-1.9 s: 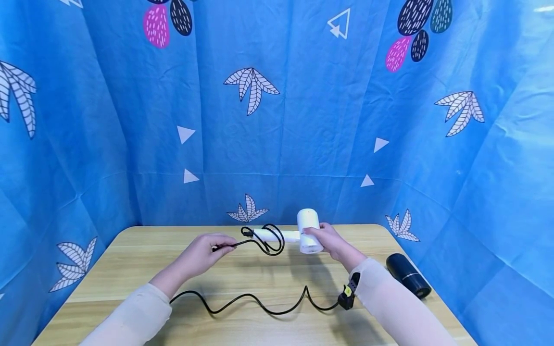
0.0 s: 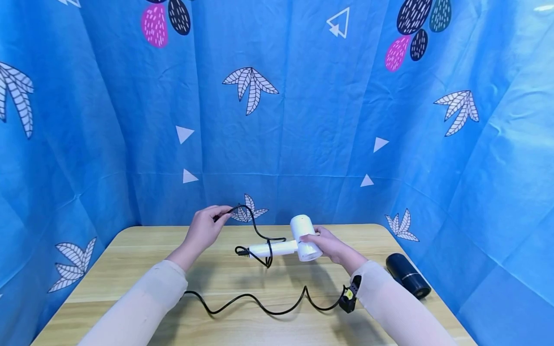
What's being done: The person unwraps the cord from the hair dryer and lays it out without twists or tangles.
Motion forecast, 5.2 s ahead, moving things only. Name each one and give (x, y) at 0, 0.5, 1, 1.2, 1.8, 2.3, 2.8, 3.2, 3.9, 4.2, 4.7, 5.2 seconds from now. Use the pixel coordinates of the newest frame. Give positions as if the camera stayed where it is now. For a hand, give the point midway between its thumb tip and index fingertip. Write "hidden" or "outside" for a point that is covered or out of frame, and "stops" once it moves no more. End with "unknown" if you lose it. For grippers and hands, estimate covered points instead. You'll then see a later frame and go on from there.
black power cord of the white hair dryer: (261, 236) (259, 239) (252, 244) (248, 245) (244, 248) (241, 252) (242, 255) stops
left hand: (228, 213) (222, 217) (216, 226) (215, 229) (211, 239) (207, 247) (203, 257) (198, 265) (193, 275) (192, 276) (192, 275) (203, 265)

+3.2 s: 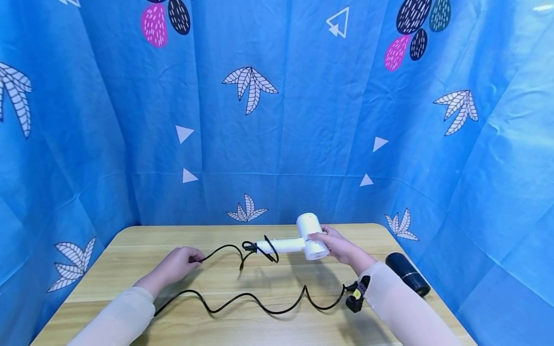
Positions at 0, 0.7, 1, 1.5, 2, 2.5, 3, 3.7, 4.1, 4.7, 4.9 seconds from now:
left hand: (198, 265) (192, 275) (192, 276) (192, 275) (202, 264) (224, 253) (239, 248) (243, 253) (244, 254) (244, 260) (245, 260)

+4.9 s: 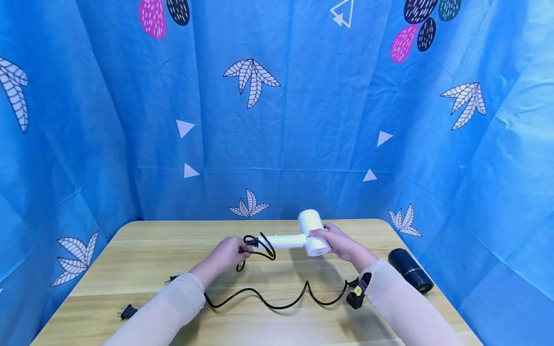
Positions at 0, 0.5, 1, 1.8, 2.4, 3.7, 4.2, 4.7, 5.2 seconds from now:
white hair dryer: (306, 240) (308, 239) (310, 240) (311, 244) (313, 244) (320, 240) (327, 242) (336, 244) (345, 246)
black power cord of the white hair dryer: (246, 255) (248, 254) (247, 248) (243, 230) (242, 240) (237, 254) (231, 246) (227, 240) (223, 242)
left hand: (246, 256) (244, 257) (242, 249) (227, 230) (226, 242) (214, 256) (204, 244) (196, 237) (188, 236)
right hand: (309, 230) (311, 230) (314, 231) (316, 234) (316, 234) (325, 232) (332, 234) (342, 236) (352, 237)

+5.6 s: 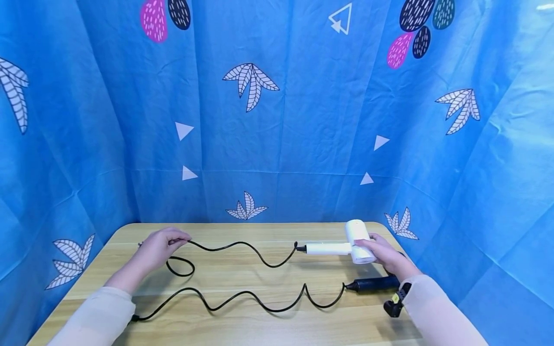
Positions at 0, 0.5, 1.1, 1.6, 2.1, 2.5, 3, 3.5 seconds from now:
white hair dryer: (351, 248) (357, 251) (359, 257) (358, 259) (358, 260) (357, 261) (358, 260) hidden
black power cord of the white hair dryer: (221, 248) (221, 254) (222, 259) (222, 263) (224, 267) (223, 265) (224, 266) hidden
left hand: (183, 242) (180, 248) (172, 257) (177, 260) (184, 263) (179, 267) (175, 269) unknown
right hand: (356, 241) (364, 243) (364, 249) (363, 253) (362, 256) (364, 252) (366, 251) unknown

